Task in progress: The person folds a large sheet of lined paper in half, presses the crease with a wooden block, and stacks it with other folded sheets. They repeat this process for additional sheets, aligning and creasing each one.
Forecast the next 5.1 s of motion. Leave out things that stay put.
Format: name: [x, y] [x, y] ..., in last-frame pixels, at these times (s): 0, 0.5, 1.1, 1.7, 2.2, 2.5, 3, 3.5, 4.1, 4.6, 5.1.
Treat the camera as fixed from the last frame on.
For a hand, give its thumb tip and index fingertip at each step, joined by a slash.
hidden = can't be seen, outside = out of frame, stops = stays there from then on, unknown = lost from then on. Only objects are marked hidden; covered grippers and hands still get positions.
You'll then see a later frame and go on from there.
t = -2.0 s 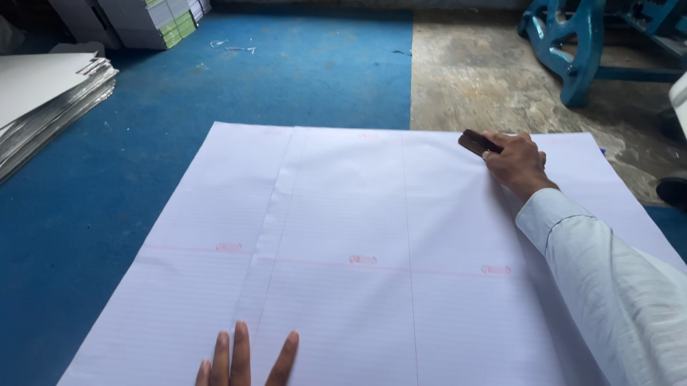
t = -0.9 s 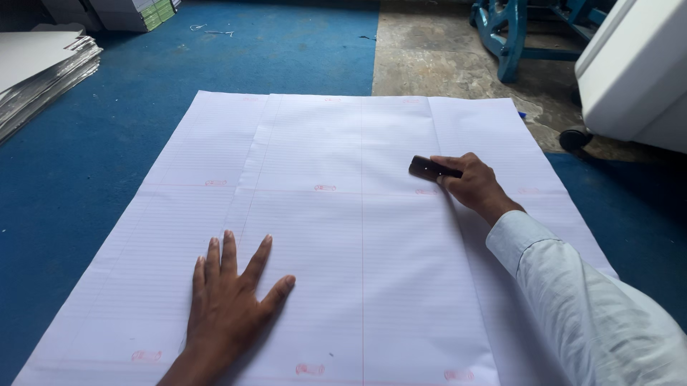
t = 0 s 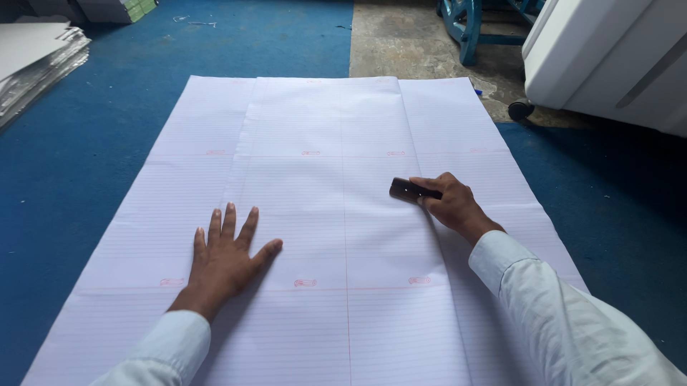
dark flat wooden block: [423, 194] [432, 224] [456, 289] [469, 355] outside outside outside outside outside outside [529, 326]
large folded lined paper sheet: [331, 212] [331, 212] [331, 212] [331, 212] [331, 212] [331, 212] [331, 212] [331, 212] [331, 212] [331, 212] [323, 193]
left hand: [280, 244]/[254, 211] [262, 307]/[235, 264] [244, 365]/[203, 314] [245, 363]/[203, 312] [244, 364]/[202, 313] [240, 362]/[200, 316] [241, 351]/[197, 314] [242, 352]/[197, 316] [241, 353]/[196, 315] [220, 342]/[189, 320] [194, 266]/[181, 257]
right hand: [421, 202]/[410, 183] [430, 228]/[416, 208] [443, 280]/[428, 256] [455, 333]/[439, 301] [465, 376]/[444, 342] outside/[445, 364] outside outside outside [518, 348]/[517, 314] [518, 303]/[522, 285]

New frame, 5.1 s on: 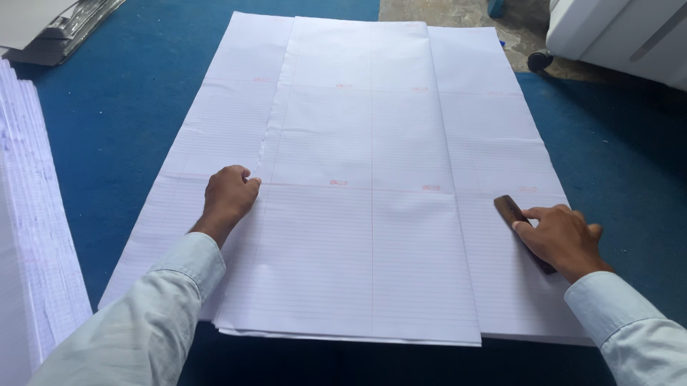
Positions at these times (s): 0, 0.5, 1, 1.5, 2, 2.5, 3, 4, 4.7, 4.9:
dark flat wooden block: [524, 233] [524, 238] [524, 244] [524, 250] stops
large folded lined paper sheet: [357, 139] [357, 155] [361, 154] [400, 159] [393, 163] [390, 162] [384, 155] [361, 153] stops
left hand: [258, 181]/[246, 176] [264, 179]/[255, 177] [265, 176]/[262, 175] [293, 183]/[293, 181] [302, 189]/[301, 186] [302, 188]/[299, 185] [297, 191]/[298, 187] [302, 188]/[300, 184] [312, 186]/[305, 185] [311, 187]/[305, 186]
right hand: [519, 230]/[524, 219] [456, 190]/[469, 180] [441, 180]/[447, 175] [460, 167]/[463, 159] [396, 169]/[411, 164] [416, 181]/[425, 163] [406, 188]/[426, 157] [368, 193]/[372, 160] [359, 192]/[367, 159] [355, 196]/[378, 156]

